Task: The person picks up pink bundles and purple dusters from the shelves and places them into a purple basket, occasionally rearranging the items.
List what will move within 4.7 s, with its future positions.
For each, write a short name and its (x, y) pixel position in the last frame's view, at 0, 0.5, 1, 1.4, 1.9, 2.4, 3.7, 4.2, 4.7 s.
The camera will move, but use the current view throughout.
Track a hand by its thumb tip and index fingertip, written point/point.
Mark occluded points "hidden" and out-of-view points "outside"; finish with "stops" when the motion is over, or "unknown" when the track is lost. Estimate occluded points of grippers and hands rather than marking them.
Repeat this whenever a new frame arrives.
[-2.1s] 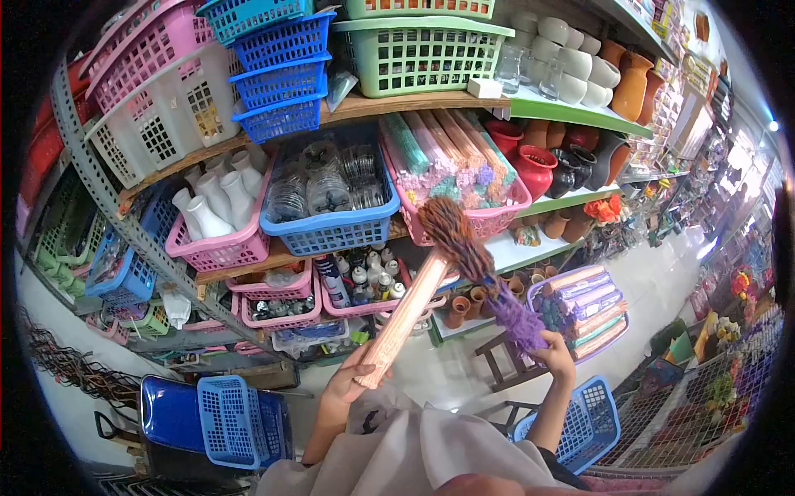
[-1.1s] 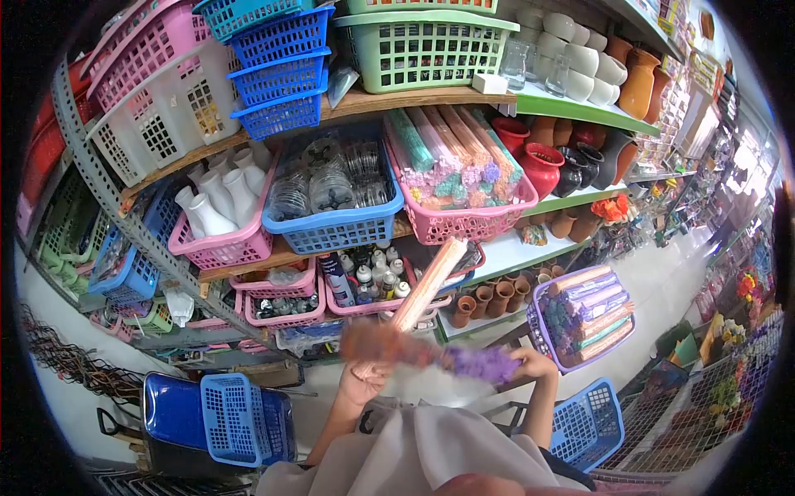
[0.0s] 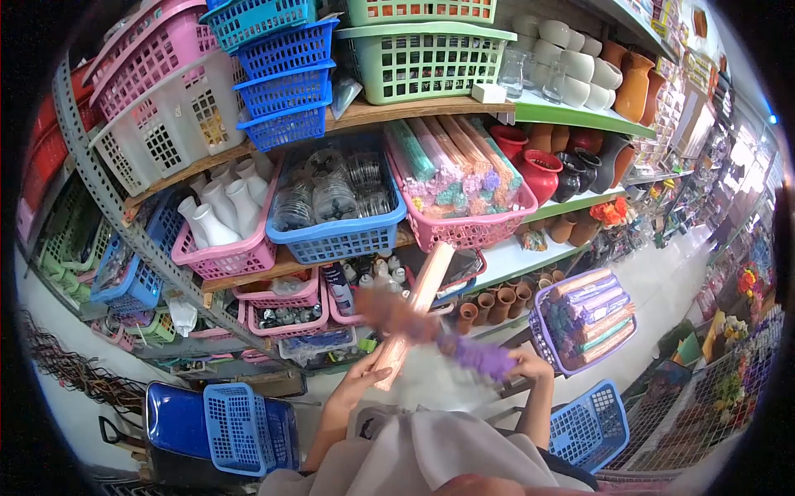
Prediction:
purple and brown duster: (442, 339) (429, 358) (473, 311) (463, 326) (501, 328) (477, 228) (391, 161) stops
peach wrapped bundle: (414, 315) (416, 312) (405, 316) (403, 326) (408, 336) (346, 299) (394, 228) (504, 216) (523, 171)
left hand: (389, 372)/(392, 352) (370, 365)/(367, 337) (361, 346)/(369, 322) (381, 338)/(393, 319) (358, 356)/(360, 336) (295, 351)/(299, 329) (340, 289)/(351, 272) (467, 282)/(470, 232) (512, 201)/(511, 183)
right hand: (505, 376)/(500, 369) (502, 383)/(496, 376) (502, 371)/(500, 361) (499, 381)/(497, 368) (538, 385)/(537, 379) (512, 315)/(511, 295) (412, 221)/(408, 205) (501, 210)/(509, 194) (517, 146)/(510, 143)

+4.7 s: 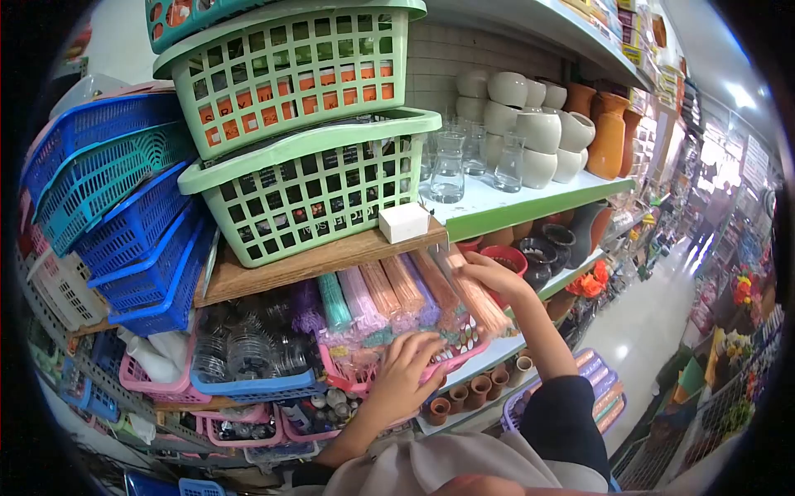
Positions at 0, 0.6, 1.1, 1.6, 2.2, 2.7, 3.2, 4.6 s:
purple and brown duster: (306, 301) (306, 301) (306, 301) (306, 301) (306, 301) (306, 301) (306, 301) (307, 353)
peach wrapped bundle: (472, 291) (423, 277) (414, 267) stops
peach wrapped bundle with flared end: (589, 409) (589, 409) (589, 409) (589, 409) (593, 409) (599, 415) (519, 406) (243, 453)
left hand: (444, 368)/(443, 343) (452, 346)/(440, 320) (463, 358)/(463, 336) (542, 420)/(548, 415) (578, 415)/(582, 412) (578, 417)/(578, 415) (513, 432)/(520, 431) (233, 480)/(249, 461)
right hand: (459, 272)/(453, 260) (407, 247)/(401, 231) (449, 273)/(448, 255) (570, 409)/(565, 405) (564, 423)/(574, 433) (577, 436)/(578, 436) (481, 451)/(497, 434) (336, 429)/(351, 413)

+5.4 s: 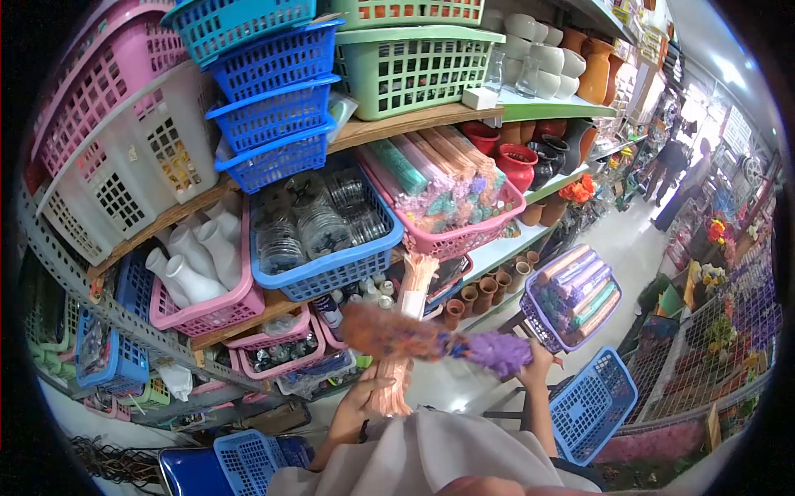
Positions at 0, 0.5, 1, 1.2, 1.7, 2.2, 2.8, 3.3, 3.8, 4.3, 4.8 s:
purple and brown duster: (450, 346) (456, 358) (477, 347) (484, 335) (484, 376) (485, 363) (497, 313) (484, 352) (467, 359) (460, 312) (397, 193)
peach wrapped bundle with flared end: (405, 330) (429, 319) (459, 324) (464, 324) (475, 319) (478, 315) (471, 332) (468, 323) (457, 314) (437, 344) (373, 328)
left hand: (374, 399)/(385, 376) (405, 369)/(428, 362) (422, 351)/(448, 356) (428, 353)/(454, 361) (435, 360)/(451, 355) (444, 353)/(464, 352) (461, 369)/(458, 348) (464, 379)/(453, 345) (447, 375)/(438, 342) (398, 390)/(401, 358) (347, 388)/(343, 353)
right hand: (509, 354)/(523, 344) (519, 358)/(524, 354) (528, 363)/(531, 359) (529, 366)/(532, 362) (539, 369)/(543, 366) (537, 365)/(540, 359) (537, 355)/(542, 352) (538, 358)/(540, 354) (528, 361)/(530, 356) (509, 343)/(511, 340) (433, 256)/(430, 252)

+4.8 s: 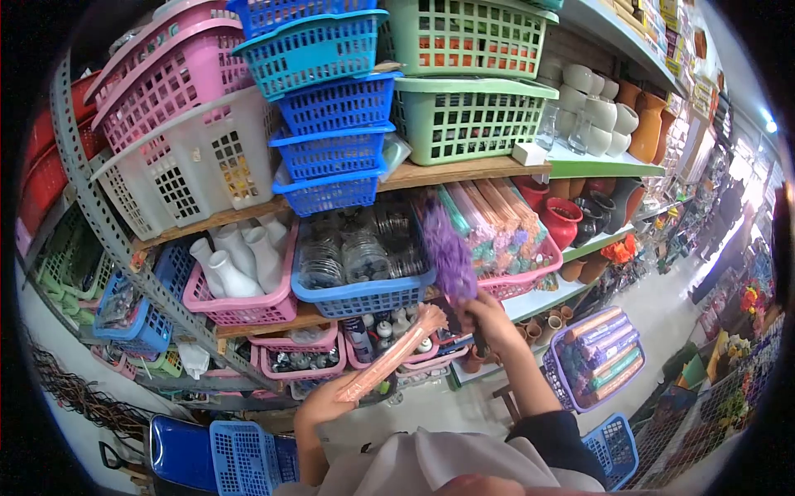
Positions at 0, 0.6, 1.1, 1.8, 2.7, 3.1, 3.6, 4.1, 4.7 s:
purple and brown duster: (440, 236) (412, 223) stops
peach wrapped bundle with flared end: (393, 357) (356, 356) (423, 343) (549, 300) (555, 200) (529, 207) (522, 208) (528, 206) (528, 203)
left hand: (355, 406)/(360, 373) (318, 409)/(324, 376) (347, 364)/(374, 336) (493, 276)/(527, 265) (536, 239)/(544, 215) (534, 243)/(541, 218) (535, 242)/(537, 212) (538, 250)/(540, 217) (560, 301)/(566, 276)
right hand: (462, 302)/(459, 297) (427, 254)/(433, 236) (523, 281)/(463, 294) (591, 331)/(579, 297) (569, 209)/(568, 198) (539, 205)/(536, 211) (538, 207)/(527, 202) (549, 203)/(541, 198) (586, 270)/(587, 261)

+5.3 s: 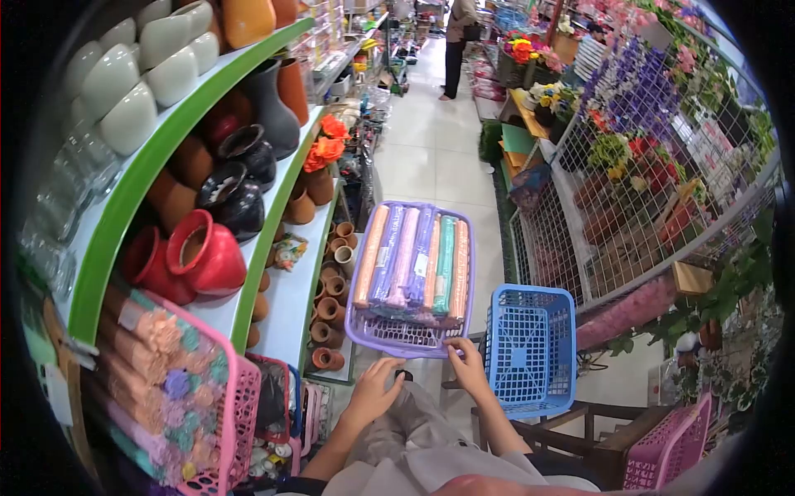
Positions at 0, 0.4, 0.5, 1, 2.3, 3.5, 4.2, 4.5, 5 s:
purple and brown duster: (148, 486) (148, 486) (148, 486) (148, 486) (148, 486) outside outside outside outside
lavender wrapped bundle: (421, 254) (428, 239) (428, 236) (435, 225) outside hidden hidden hidden hidden
left hand: (402, 378)/(402, 362) (420, 272)/(415, 263) (422, 264)/(415, 258) (431, 267)/(424, 258) outside outside outside outside outside
right hand: (449, 348)/(446, 343) (428, 271)/(434, 265) (424, 267)/(432, 260) (424, 267)/(433, 260) outside outside outside outside outside

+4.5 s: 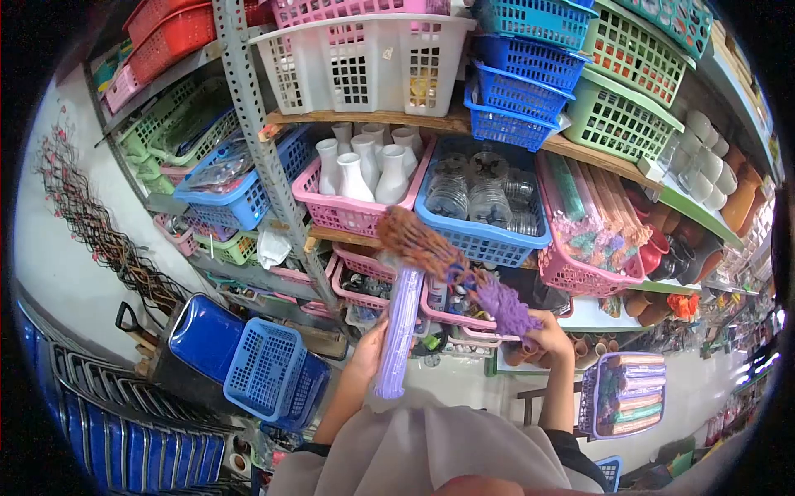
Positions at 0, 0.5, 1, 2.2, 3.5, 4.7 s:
purple and brown duster: (470, 280) (453, 315) (434, 367) (447, 298) (434, 346) (432, 370)
lavender wrapped bundle: (400, 325) (406, 316) (406, 317) (399, 311) stops
right hand: (522, 341)/(515, 328) (523, 358)/(513, 345) (512, 366)/(501, 355) (506, 341)/(495, 327) (511, 346)/(494, 336) (504, 351)/(489, 343)

